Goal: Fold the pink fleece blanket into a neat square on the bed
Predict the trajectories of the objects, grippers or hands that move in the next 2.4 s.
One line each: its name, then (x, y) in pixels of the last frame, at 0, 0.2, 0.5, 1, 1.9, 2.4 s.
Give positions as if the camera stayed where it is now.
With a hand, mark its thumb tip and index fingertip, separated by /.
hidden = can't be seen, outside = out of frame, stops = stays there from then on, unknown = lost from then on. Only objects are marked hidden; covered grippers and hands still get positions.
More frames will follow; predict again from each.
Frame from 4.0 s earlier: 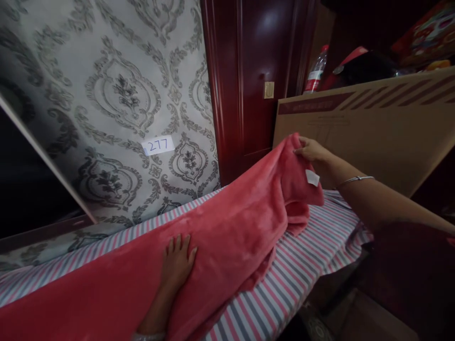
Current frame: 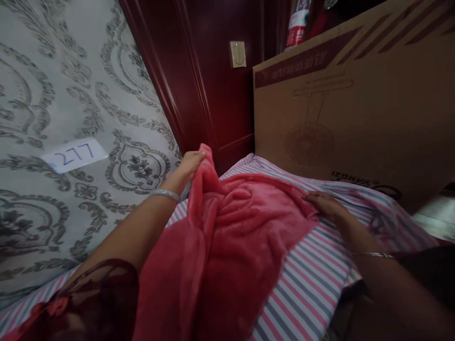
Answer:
pink fleece blanket: (203, 275) (205, 275) (176, 262) (172, 264) (143, 310) outside
right hand: (299, 191)/(304, 198) (297, 186)/(298, 190) (293, 192)/(294, 190) unknown

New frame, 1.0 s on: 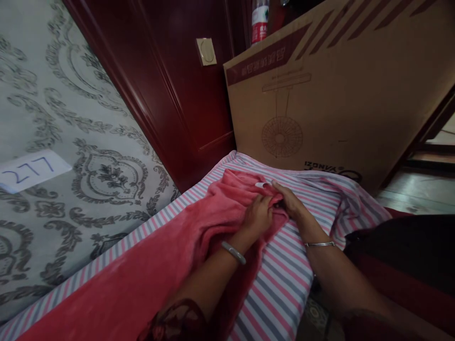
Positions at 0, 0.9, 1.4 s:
pink fleece blanket: (153, 275) (120, 328) outside
left hand: (269, 207)/(274, 198) (236, 327)/(245, 311) (205, 340)/(213, 315)

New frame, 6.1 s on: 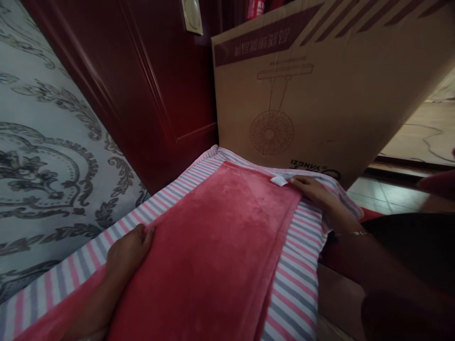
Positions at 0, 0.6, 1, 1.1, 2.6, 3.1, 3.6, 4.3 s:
pink fleece blanket: (185, 289) (182, 286) (181, 290) (183, 292) outside (136, 316) (131, 325) outside
left hand: (151, 228)/(147, 239) (151, 227)/(147, 240) (152, 228)/(147, 240) (152, 227)/(147, 240) (274, 276)/(271, 249) (275, 279)/(274, 247) (277, 278)/(274, 247) (199, 236)/(199, 222)
right hand: (287, 181)/(287, 186) (279, 181)/(287, 187) (283, 185)/(287, 187) (287, 183)/(289, 185) (287, 183)/(287, 185) (252, 168)/(249, 168) (226, 163)/(227, 164) (224, 168)/(229, 168)

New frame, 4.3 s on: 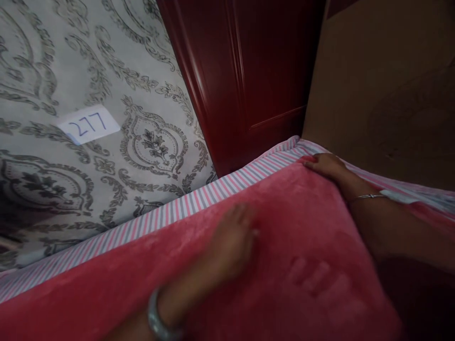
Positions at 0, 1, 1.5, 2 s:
pink fleece blanket: (167, 270) (201, 268) (191, 260) (194, 258)
left hand: (254, 230)/(256, 216) (226, 195)/(225, 195) (300, 273)/(299, 226) (298, 270)/(298, 225)

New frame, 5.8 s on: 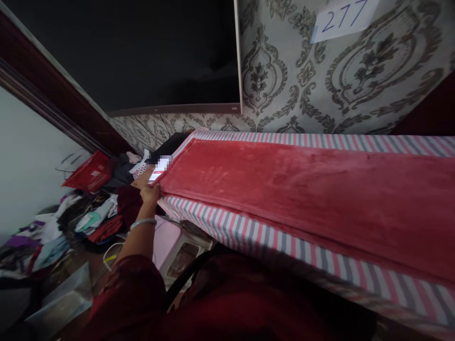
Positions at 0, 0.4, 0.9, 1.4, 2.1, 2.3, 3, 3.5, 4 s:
pink fleece blanket: hidden (326, 191) (308, 185) (292, 186) (300, 185) (297, 186) (292, 187) (305, 186) (304, 185)

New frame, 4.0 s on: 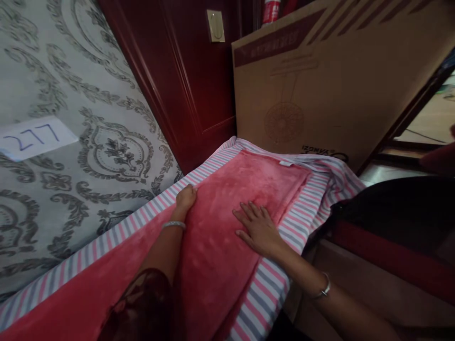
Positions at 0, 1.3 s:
pink fleece blanket: (181, 265) (169, 260)
left hand: (195, 188)/(194, 192) (200, 265)/(206, 239)
right hand: (235, 231)/(233, 212) (281, 178)/(283, 170)

